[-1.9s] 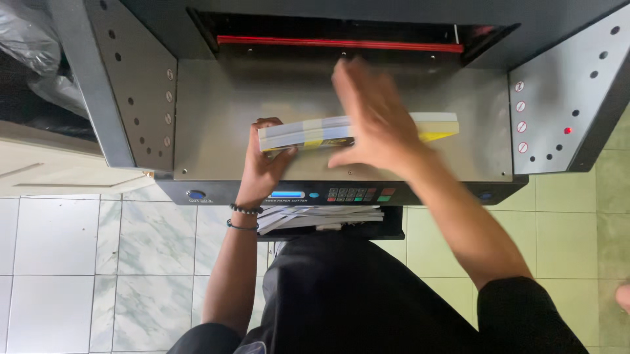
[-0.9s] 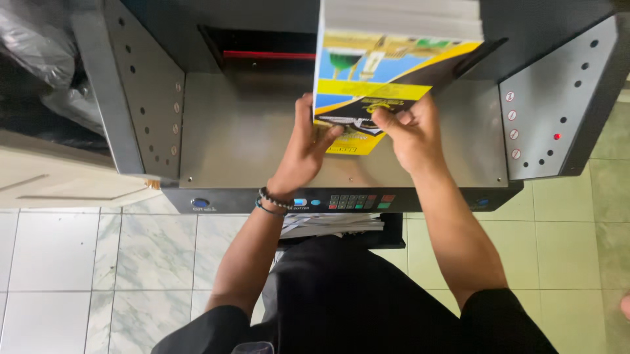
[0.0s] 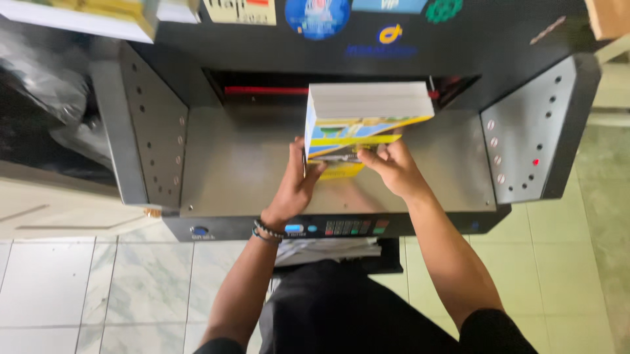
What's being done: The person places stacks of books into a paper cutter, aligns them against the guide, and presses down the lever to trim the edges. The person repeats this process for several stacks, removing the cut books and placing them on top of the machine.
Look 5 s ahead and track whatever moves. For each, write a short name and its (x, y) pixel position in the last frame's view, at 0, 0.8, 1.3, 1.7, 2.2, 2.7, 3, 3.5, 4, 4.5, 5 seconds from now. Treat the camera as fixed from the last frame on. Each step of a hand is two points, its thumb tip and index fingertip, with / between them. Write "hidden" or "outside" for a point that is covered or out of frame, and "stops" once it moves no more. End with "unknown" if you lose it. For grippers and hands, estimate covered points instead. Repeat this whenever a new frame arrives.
stack of yellow books: (362, 123) (366, 144) (369, 142) (371, 141) (367, 171) (345, 97) (345, 89) (340, 83) stops
left hand: (325, 164)/(320, 143) (316, 184)/(313, 165) (317, 185)/(313, 168) (321, 187)/(319, 168) (304, 193)/(321, 171) (286, 99)/(268, 86) (306, 76)/(286, 70) (320, 65)/(280, 71) (312, 69)/(289, 84) (307, 75)/(279, 70) (306, 83)/(274, 80)
right hand: (361, 151)/(368, 113) (372, 167)/(367, 153) (373, 165)/(369, 145) (376, 167)/(375, 139) (383, 181)/(381, 178) (358, 91)/(357, 103) (349, 82)/(354, 90) (355, 81)/(354, 88) (356, 100)/(361, 89) (361, 103)/(372, 96) (383, 89)/(403, 78)

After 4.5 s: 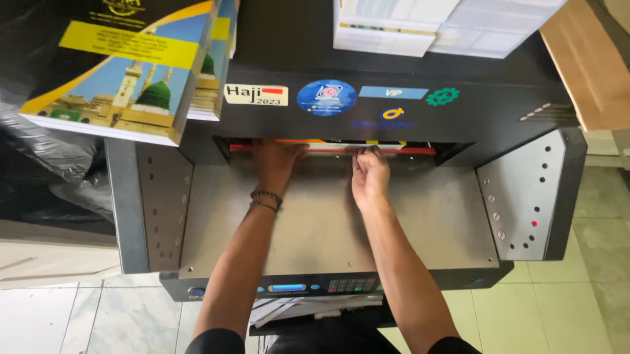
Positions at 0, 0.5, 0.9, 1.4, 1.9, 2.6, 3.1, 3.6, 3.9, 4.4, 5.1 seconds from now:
left hand: (310, 138)/(283, 133) (308, 141)/(277, 138) (302, 141)/(279, 123) (293, 144)/(273, 126) (294, 144)/(273, 139) (294, 144)/(273, 129) (296, 135)/(277, 149) (297, 137)/(274, 154) (295, 136)/(275, 153) (297, 146)/(276, 152) (203, 293)/(192, 284)
right hand: (360, 157)/(371, 151) (382, 144)/(399, 133) (381, 147)/(399, 137) (383, 147)/(401, 139) (383, 143)/(399, 141) (385, 145)/(402, 149) (386, 146)/(401, 146) (385, 143)/(401, 153) (385, 141)/(403, 160) (387, 152)/(403, 151) (479, 269)/(509, 262)

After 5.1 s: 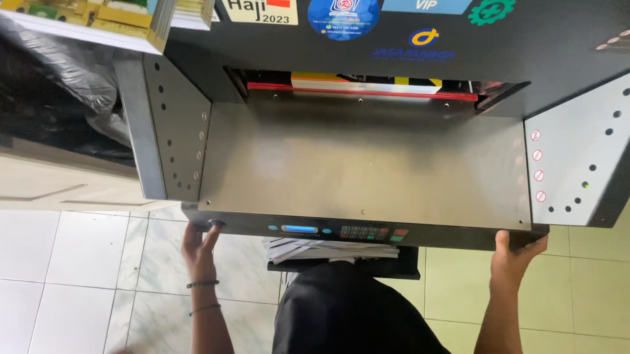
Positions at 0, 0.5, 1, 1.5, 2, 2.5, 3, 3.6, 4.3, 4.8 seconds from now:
left hand: (218, 226)/(209, 217) (216, 226)/(204, 224) (216, 225)/(204, 224) (216, 226)/(203, 223) (217, 225)/(203, 223) (217, 225)/(202, 221) (217, 225)/(200, 220) (216, 226)/(201, 219) (232, 232)/(202, 223) (233, 231)/(201, 222)
right hand: (504, 232)/(542, 226) (501, 237)/(542, 229) (504, 240)/(543, 227) (504, 245)/(533, 227) (504, 243)/(533, 231) (503, 243)/(533, 230) (503, 243)/(533, 230) (503, 244)/(530, 226) (496, 240)/(536, 227) (497, 239)/(538, 229)

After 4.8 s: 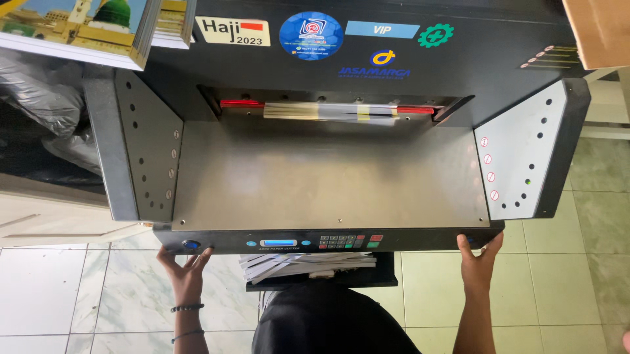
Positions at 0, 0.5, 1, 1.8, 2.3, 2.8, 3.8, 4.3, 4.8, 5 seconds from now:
stack of yellow books: (333, 99) (333, 99) (333, 99) (333, 99) (333, 99) (333, 99) (331, 105) (328, 145) stops
bundle of thin paper strips: (330, 112) (330, 112) (330, 112) (304, 131) (276, 228) (316, 256) hidden hidden hidden hidden
left hand: (210, 250)/(175, 242) (210, 250)/(173, 242) (211, 249)/(174, 241) (247, 295)/(241, 289) (296, 259)/(291, 242) (331, 268)/(315, 260) (274, 99)/(264, 90) (261, 160)/(249, 132) (252, 162)/(240, 130) (252, 161)/(236, 131)
right hand: (463, 236)/(496, 225) (461, 237)/(497, 227) (461, 238)/(493, 235) (382, 129)/(395, 116) (321, 239)/(316, 233) (383, 239)/(375, 225) (384, 106)/(391, 110) (393, 162)/(411, 159) (319, 176)/(323, 155) (321, 167)/(325, 154)

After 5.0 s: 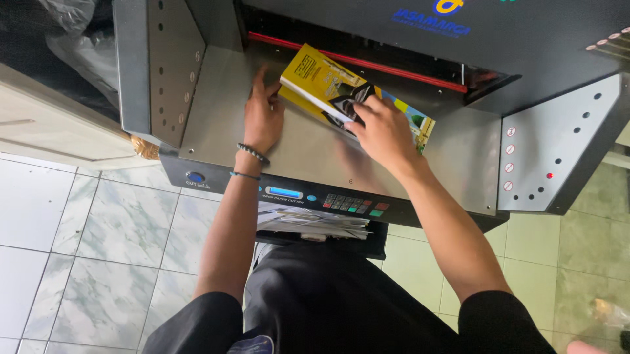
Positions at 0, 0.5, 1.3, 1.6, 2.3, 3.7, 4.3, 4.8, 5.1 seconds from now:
stack of yellow books: (356, 101) (357, 99) (356, 103) (357, 106) (332, 177) (356, 144) (368, 149) outside outside
left hand: (276, 103)/(266, 66) (275, 101)/(270, 68) (274, 98)/(272, 67) (275, 100)/(275, 73) (265, 191)/(270, 199) (294, 145)/(283, 124) (285, 147)/(283, 119) outside unknown
right hand: (349, 122)/(355, 109) (349, 118)/(358, 111) (344, 130)/(356, 110) (390, 115)/(401, 102) (406, 154)/(406, 173) (406, 159)/(420, 141) (441, 173)/(443, 151) outside outside

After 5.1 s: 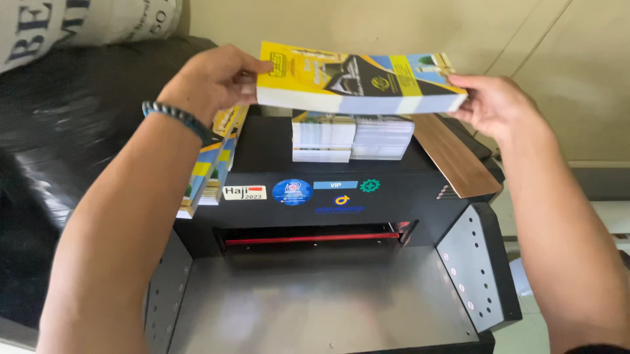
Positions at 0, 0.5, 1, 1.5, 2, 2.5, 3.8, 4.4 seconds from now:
stack of yellow books: (359, 81) (346, 93) (348, 97) (348, 97) (348, 97) (348, 97) hidden hidden
stack of yellow books: (215, 152) (215, 152) (215, 152) (186, 157) (184, 149) (179, 122) (318, 296) (327, 301)
left hand: (272, 69)/(264, 69) (272, 82)/(264, 85) (129, 104)/(123, 94) (103, 199)/(121, 187) (89, 190)/(122, 177) (101, 200)/(117, 186) (264, 325)/(253, 304) (268, 321)/(253, 290)
right hand: (448, 82)/(444, 82) (424, 92)/(422, 94) unknown

